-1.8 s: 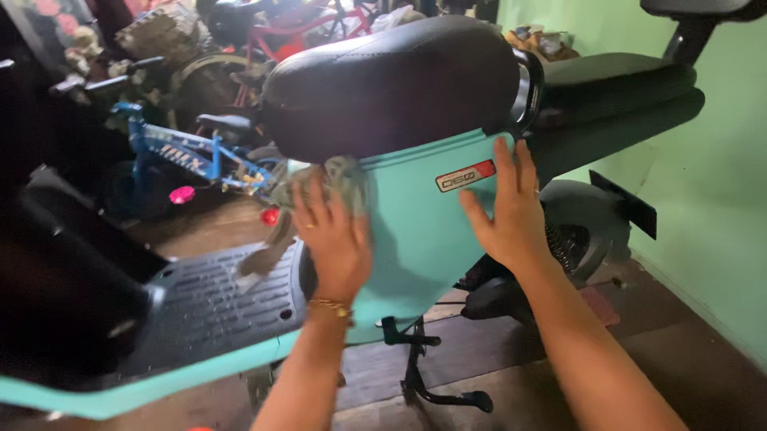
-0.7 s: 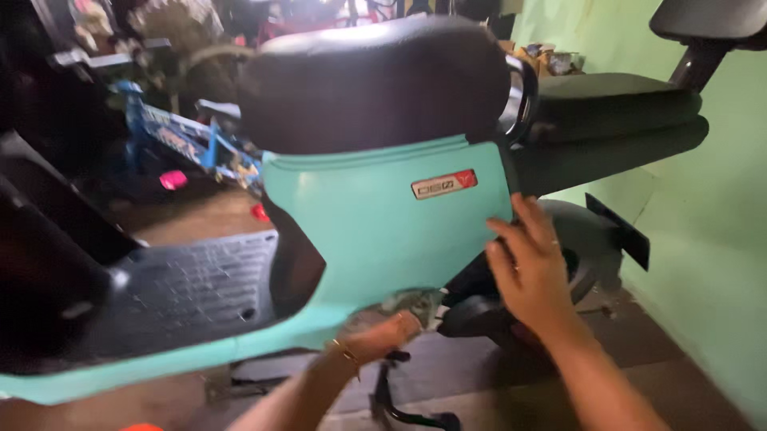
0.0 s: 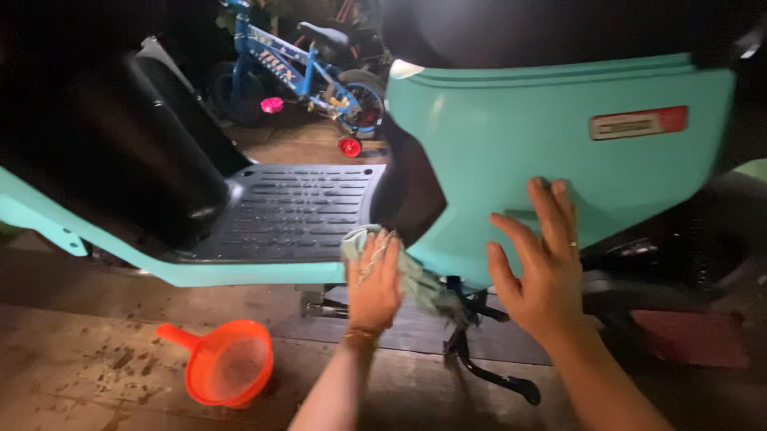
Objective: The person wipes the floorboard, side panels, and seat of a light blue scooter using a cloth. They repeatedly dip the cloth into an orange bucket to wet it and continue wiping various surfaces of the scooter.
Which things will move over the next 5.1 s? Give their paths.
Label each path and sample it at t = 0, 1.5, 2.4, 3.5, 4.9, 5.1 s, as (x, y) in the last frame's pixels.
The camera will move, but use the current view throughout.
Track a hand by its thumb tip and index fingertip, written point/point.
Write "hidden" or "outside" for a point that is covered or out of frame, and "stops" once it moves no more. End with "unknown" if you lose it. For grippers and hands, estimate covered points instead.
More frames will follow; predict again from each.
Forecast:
grey-green cloth: (405, 273) (423, 314) (567, 263) (616, 200) (461, 383) (415, 368)
black folding footpeg: (479, 308) (479, 308) (479, 308) (471, 294) (456, 297) (456, 297)
left hand: (398, 270)/(392, 237) (431, 296)/(458, 283) (482, 322)/(490, 322) (455, 294)/(446, 286) (434, 348)/(461, 356) (401, 344)/(423, 347)
right hand: (491, 244)/(495, 219) (483, 336)/(482, 327) (557, 276)/(577, 257) (624, 207)/(668, 189) (465, 351)/(481, 342) (426, 328)/(420, 328)

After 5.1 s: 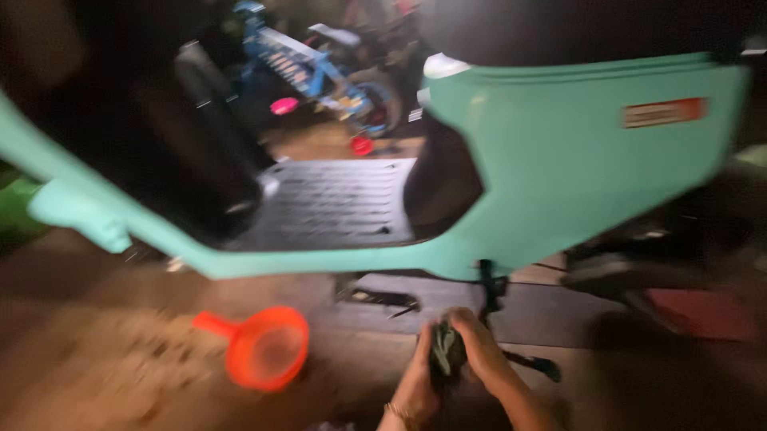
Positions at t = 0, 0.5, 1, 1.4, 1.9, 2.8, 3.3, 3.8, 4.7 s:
grey-green cloth: (446, 352) (275, 342) (318, 367) (422, 381) (449, 392) (440, 386) (448, 364) (450, 363) (475, 366)
orange bucket with handle: (267, 348) (266, 356) (314, 367) (412, 371) (445, 372) (449, 375) stops
left hand: (432, 328)/(452, 332) (284, 331)/(282, 335) (334, 375)/(335, 357) (430, 381)/(422, 371) (454, 393)/(455, 387) (426, 367)/(423, 344) (429, 343)/(429, 336) (448, 351)/(448, 342) (479, 357)/(476, 345)
right hand: (455, 314)/(446, 316) (306, 356)/(312, 360) (343, 350)/(349, 350) (446, 365)/(443, 356) (473, 367)/(477, 347) (435, 375)/(436, 363) (439, 389)/(440, 374) (441, 366)/(442, 348) (452, 353)/(440, 342)

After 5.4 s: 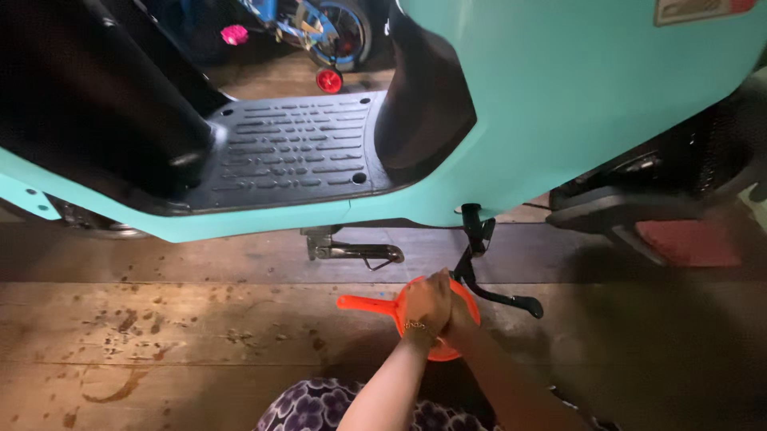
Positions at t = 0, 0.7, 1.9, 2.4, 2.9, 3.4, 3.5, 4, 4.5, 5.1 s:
grey-green cloth: (441, 285) (384, 244) (211, 223) (114, 230) (288, 240) (193, 253) (241, 243) (296, 238) (344, 235) (353, 238)
left hand: (447, 271)/(442, 282) (398, 257)/(380, 232) (217, 225)/(185, 226) (125, 234)/(125, 223) (290, 240)/(279, 240) (212, 245)/(196, 249) (255, 241)/(237, 244) (314, 231)/(290, 231) (368, 240)/(354, 234) (381, 231)/(372, 228)
right hand: (443, 288)/(428, 288) (419, 221)/(399, 223) (323, 183)/(336, 173) (322, 186)/(338, 173) (328, 189)/(342, 176) (322, 187)/(335, 170) (321, 188)/(334, 171) (325, 193)/(334, 175) (329, 201)/(335, 181) (414, 227)/(408, 223)

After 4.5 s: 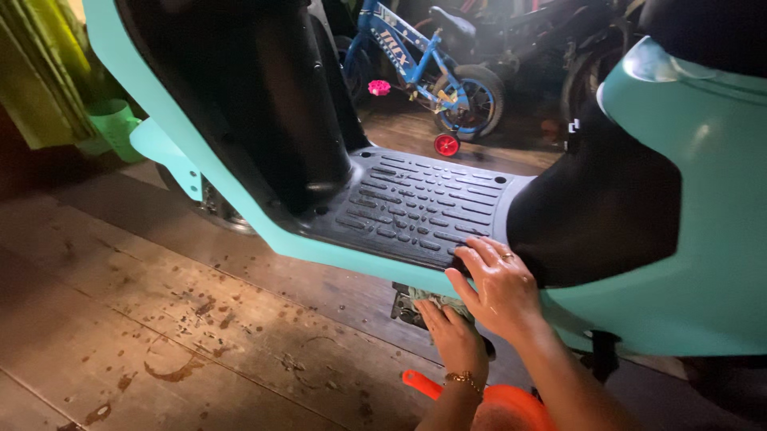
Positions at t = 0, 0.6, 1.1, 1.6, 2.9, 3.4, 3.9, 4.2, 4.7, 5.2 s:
grey-green cloth: (435, 303) (440, 307) (533, 348) (614, 334) (363, 309) (447, 328) (491, 415) outside outside outside
orange bucket with handle: (503, 412) (503, 412) (503, 412) (503, 412) (503, 412) (503, 412) (503, 412) outside outside outside
left hand: (460, 317)/(446, 305) (473, 310)/(462, 303) (548, 357)/(527, 341) (510, 365)/(503, 336) (358, 318)/(389, 319) (407, 333)/(414, 337) (462, 411)/(451, 391) (483, 428)/(469, 400) (486, 414)/(480, 395) (489, 406)/(485, 398)
right hand: (452, 273)/(462, 254) (547, 337)/(539, 329) (590, 369)/(588, 359) (587, 354)/(608, 337) (384, 312)/(370, 301) (457, 345)/(454, 330) (503, 421)/(507, 397) outside outside/(495, 425) outside/(507, 427)

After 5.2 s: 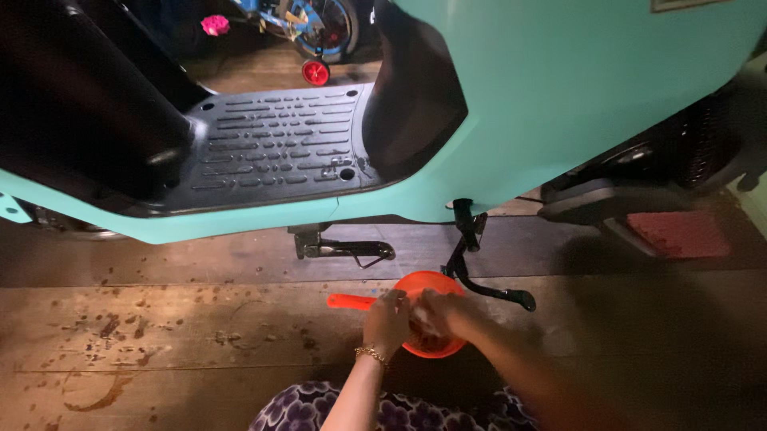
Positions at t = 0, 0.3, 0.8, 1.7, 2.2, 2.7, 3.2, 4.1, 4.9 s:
grey-green cloth: (423, 321) (429, 318) (436, 302) (450, 302) (432, 289) (438, 299) (419, 105) (406, 133) (425, 5)
left hand: (406, 298)/(403, 293) (402, 295)/(400, 288) (424, 280)/(424, 279) (465, 318)/(460, 308) (447, 280)/(439, 287) (428, 278)/(429, 280) (348, 157)/(344, 152) (346, 149)/(331, 139) (349, 150)/(331, 147)
right hand: (427, 320)/(430, 308) (429, 339)/(419, 326) (440, 313)/(433, 281) (445, 294)/(433, 300) (437, 295)/(423, 292) (447, 286)/(425, 297) (412, 159)/(405, 146) (418, 169)/(392, 147) (459, 32)/outside

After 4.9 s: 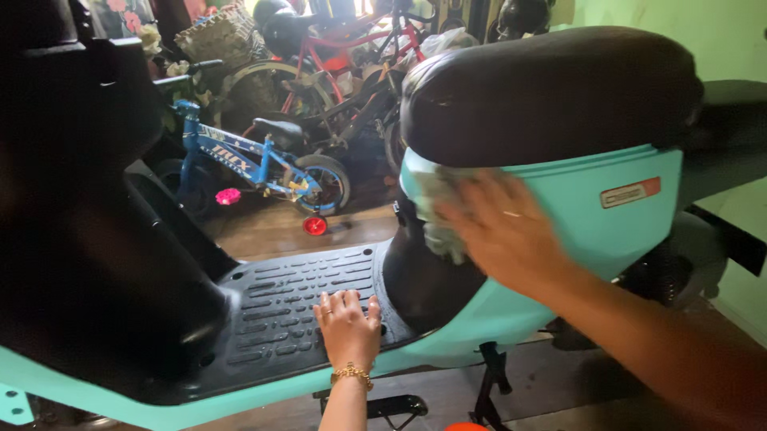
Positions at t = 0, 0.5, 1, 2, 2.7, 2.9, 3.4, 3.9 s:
grey-green cloth: (443, 210) (505, 231) (685, 142) (642, 145) (554, 231) (595, 215) (640, 156) (673, 50)
black scooter seat: (549, 96) (549, 96) (549, 96) (549, 96) (549, 96) (549, 96) (511, 111) (511, 47)
left hand: (373, 301)/(354, 298) (398, 280)/(383, 263) (506, 252)/(471, 209) (612, 195)/(624, 158) (591, 165)/(616, 146) (594, 161)/(643, 136) (596, 155)/(637, 115) (577, 77)/(632, 13)
right hand: (472, 226)/(461, 202) (488, 278)/(485, 252) (664, 154)/(692, 130) (657, 157)/(659, 141) (543, 248)/(571, 211) (578, 221)/(608, 181) (656, 105)/(643, 108) outside

